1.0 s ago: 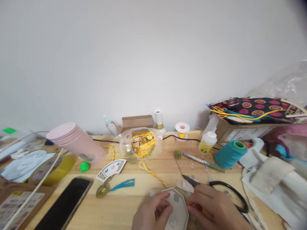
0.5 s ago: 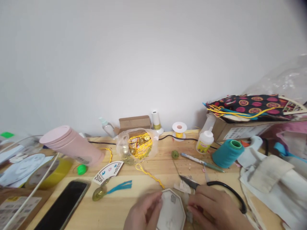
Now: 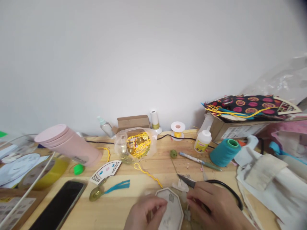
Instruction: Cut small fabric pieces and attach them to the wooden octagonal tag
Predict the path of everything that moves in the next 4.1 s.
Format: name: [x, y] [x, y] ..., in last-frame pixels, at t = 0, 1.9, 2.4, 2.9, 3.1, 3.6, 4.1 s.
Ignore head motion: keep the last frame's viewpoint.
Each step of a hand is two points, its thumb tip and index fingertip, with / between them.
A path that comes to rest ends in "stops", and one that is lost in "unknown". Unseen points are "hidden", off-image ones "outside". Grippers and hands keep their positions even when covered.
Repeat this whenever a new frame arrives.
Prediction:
wooden octagonal tag: [169, 210] [172, 202] [172, 202] [173, 202] [171, 204] outside outside
teal thread cone: [224, 153] [224, 149] [231, 149] stops
white glue bottle with yellow label: [202, 141] [202, 141] [202, 141] [202, 141] [201, 141] [176, 188] [170, 206]
left hand: [164, 204]/[168, 209] [167, 187]/[170, 185] unknown
right hand: [192, 197]/[188, 203] [223, 152]/[229, 140] [228, 152]/[242, 137] [206, 160]/[212, 142] [197, 148]/[206, 133] [172, 195]/[169, 167] [168, 225]/[167, 195]

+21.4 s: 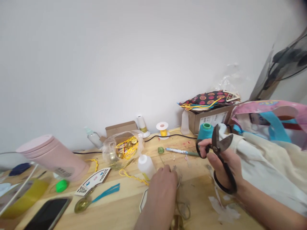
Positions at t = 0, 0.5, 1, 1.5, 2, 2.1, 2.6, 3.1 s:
black scissors: [218, 155] [228, 160] [225, 158] [223, 160] [223, 163] [219, 162] [196, 177] [194, 180]
small white fabric scrap: [175, 171] [192, 181] [199, 189] stops
left hand: [170, 178]/[177, 182] [183, 170]/[190, 168] [186, 168]/[190, 170] [186, 161]/[190, 163] [201, 185]/[209, 182] [188, 184]/[196, 181] [155, 191]/[161, 193] [129, 176]/[124, 201]
right hand: [206, 153]/[201, 147] [211, 155]/[207, 148] [209, 152]/[206, 148] [207, 151]/[204, 149] [206, 155]/[202, 151] [202, 156]/[199, 154] [186, 175]/[181, 171] [187, 178]/[181, 172]

